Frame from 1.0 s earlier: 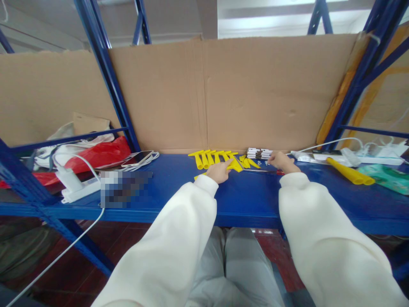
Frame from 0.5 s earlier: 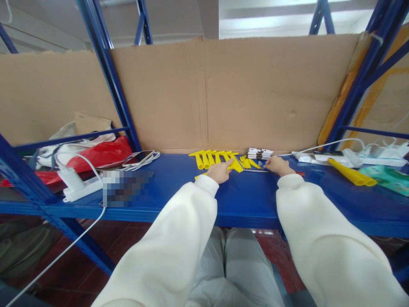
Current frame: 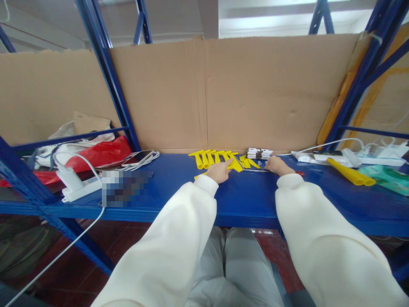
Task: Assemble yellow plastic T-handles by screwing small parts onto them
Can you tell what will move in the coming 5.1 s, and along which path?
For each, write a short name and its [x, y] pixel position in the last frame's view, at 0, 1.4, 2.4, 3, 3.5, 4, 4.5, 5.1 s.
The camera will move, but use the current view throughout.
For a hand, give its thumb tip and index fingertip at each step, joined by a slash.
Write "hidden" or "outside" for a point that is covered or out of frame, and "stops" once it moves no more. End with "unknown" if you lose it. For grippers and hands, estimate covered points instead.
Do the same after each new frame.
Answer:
left hand: [228, 170]/[231, 158] [235, 163]/[234, 162] stops
right hand: [266, 168]/[264, 166] [241, 155]/[243, 158] [233, 161]/[237, 162] [234, 161]/[238, 159] [234, 161]/[237, 157] [233, 161]/[239, 157] [234, 162]/[239, 157] [234, 159]/[238, 160]

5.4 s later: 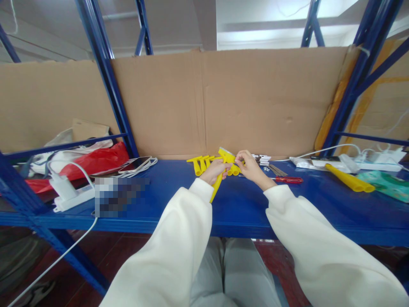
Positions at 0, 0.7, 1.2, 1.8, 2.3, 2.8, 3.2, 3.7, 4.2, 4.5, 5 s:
yellow plastic T-handle: [221, 173] [217, 169] [217, 170] [218, 168] [220, 169] [214, 167] [210, 166] stops
red-handled screwdriver: [277, 179] [277, 179] [277, 179] [277, 179] [277, 179] [277, 179] [273, 179] [272, 177] [274, 176] [278, 173] [261, 169]
right hand: [235, 159]/[236, 162] [236, 156]/[234, 158] [234, 158]/[233, 160] [233, 158]/[234, 160] [229, 159]/[234, 155] [253, 160]/[253, 160] [275, 182]/[279, 182] [269, 182]/[276, 179] [271, 181]/[277, 177] [280, 178]/[283, 176] [263, 171]/[266, 169]

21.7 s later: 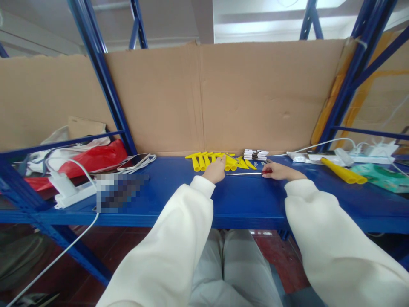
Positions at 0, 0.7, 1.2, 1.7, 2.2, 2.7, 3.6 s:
left hand: [220, 168]/[225, 156] [224, 170]/[228, 159] stops
right hand: [258, 177]/[262, 175] [257, 168]/[253, 169] [257, 167]/[254, 169] unknown

